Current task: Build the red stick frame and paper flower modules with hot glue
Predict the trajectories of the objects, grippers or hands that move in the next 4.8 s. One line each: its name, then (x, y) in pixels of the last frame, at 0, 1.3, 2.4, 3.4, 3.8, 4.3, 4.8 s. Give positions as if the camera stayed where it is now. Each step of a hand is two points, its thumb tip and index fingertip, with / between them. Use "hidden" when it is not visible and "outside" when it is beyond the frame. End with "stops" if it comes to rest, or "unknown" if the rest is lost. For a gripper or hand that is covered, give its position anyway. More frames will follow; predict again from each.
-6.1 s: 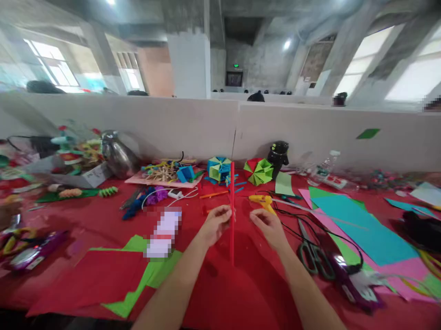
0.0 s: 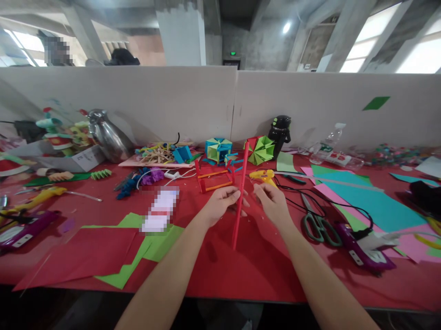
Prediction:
red rolled paper stick: (240, 196) (228, 176) (235, 188) (248, 199) (253, 193) stops
left hand: (243, 192)/(247, 195) (238, 185)/(236, 186) (236, 186)/(241, 182) (250, 197)/(249, 195) (248, 198)/(242, 211) (241, 200)/(239, 210) (238, 198)/(235, 210)
right hand: (254, 186)/(256, 196) (242, 198)/(241, 192) (262, 183)/(260, 192) (256, 184)/(252, 194) (263, 180)/(258, 186) (276, 175)/(279, 188) (267, 181)/(267, 185)

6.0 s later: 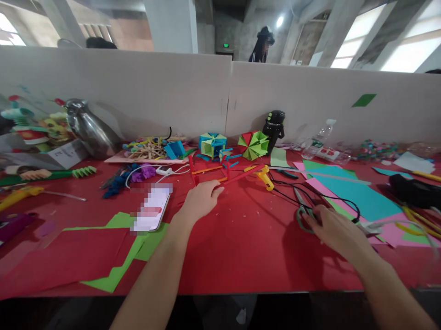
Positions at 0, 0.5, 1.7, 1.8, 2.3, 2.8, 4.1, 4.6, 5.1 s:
red rolled paper stick: (230, 181) (233, 164) (226, 167) (226, 165) (241, 169) (208, 148) (233, 165) (233, 150) (233, 154)
green-handled scissors: (307, 212) (324, 257) (251, 189) (252, 189) (263, 181) (257, 192) (249, 208) (257, 213) (279, 214)
red and orange stick frame: (209, 171) (209, 171) (209, 171) (209, 171) (209, 171) (209, 171) (223, 187) (215, 200) (216, 201)
left hand: (222, 188)/(219, 192) (226, 179)/(224, 187) (209, 173)/(211, 166) (205, 171)/(206, 162) (237, 196)/(235, 193) (199, 175)/(198, 175) (202, 177)/(206, 173) (196, 174)/(197, 170) (197, 174)/(198, 171)
right hand: (302, 212)/(308, 214) (325, 262)/(316, 251) (243, 197)/(252, 193) (245, 194)/(252, 193) (255, 186)/(258, 192) (253, 201)/(258, 195) (242, 195)/(241, 197) (237, 215)/(233, 202) (270, 214)/(271, 205)

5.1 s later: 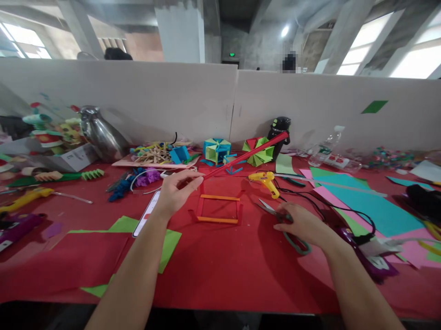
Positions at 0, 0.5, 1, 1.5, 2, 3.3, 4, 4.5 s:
red rolled paper stick: (238, 160) (242, 184) (235, 190) (237, 189) (238, 190) stops
left hand: (201, 181)/(203, 177) (201, 187)/(203, 178) (199, 220)/(201, 177) (206, 208)/(206, 184) (207, 204)/(205, 186) (208, 202)/(205, 193) stops
right hand: (276, 224)/(276, 215) (270, 180)/(271, 185) (270, 189)/(270, 189) (269, 191)/(270, 191) (277, 190)/(281, 195) (271, 192)/(273, 194) stops

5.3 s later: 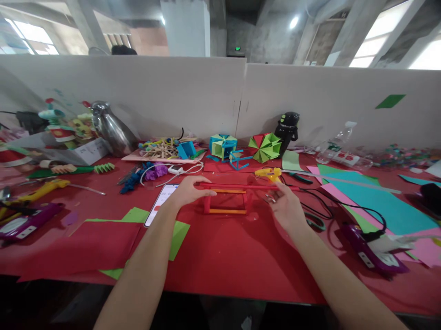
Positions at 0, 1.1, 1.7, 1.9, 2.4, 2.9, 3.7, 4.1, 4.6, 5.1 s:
red rolled paper stick: (246, 187) (249, 188) (250, 187) (250, 188) (260, 186) (260, 188) (245, 166) (259, 149) (262, 160) (266, 163)
green-handled scissors: (298, 212) (298, 212) (298, 212) (298, 212) (298, 212) (298, 212) (291, 211) (288, 210) (266, 200) (267, 202)
left hand: (216, 193)/(211, 185) (215, 193)/(211, 185) (216, 193)/(211, 185) (216, 193)/(211, 186) (240, 185)/(243, 171) (255, 189)/(257, 191) (235, 173)/(236, 171) (237, 168)/(241, 172) (243, 174)/(246, 179) (246, 175)/(249, 179)
right hand: (275, 184)/(276, 185) (253, 194)/(255, 187) (253, 193)/(256, 181) (254, 192)/(257, 181) (263, 187)/(264, 183) (264, 191)/(261, 186) unknown

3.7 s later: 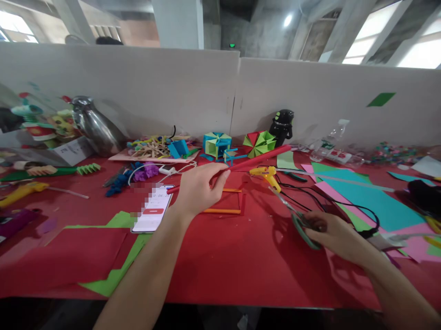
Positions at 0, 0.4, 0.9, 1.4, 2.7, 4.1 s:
red rolled paper stick: (238, 167) (252, 148) (256, 161) (259, 163) (224, 163) (191, 162)
green-handled scissors: (287, 217) (283, 215) (260, 205) (261, 207) (261, 188) (274, 190)
left hand: (227, 174)/(229, 172) (228, 170)/(232, 174) (235, 176)/(239, 180) (238, 177)/(242, 181) (239, 161)/(235, 175) (196, 162)/(200, 167)

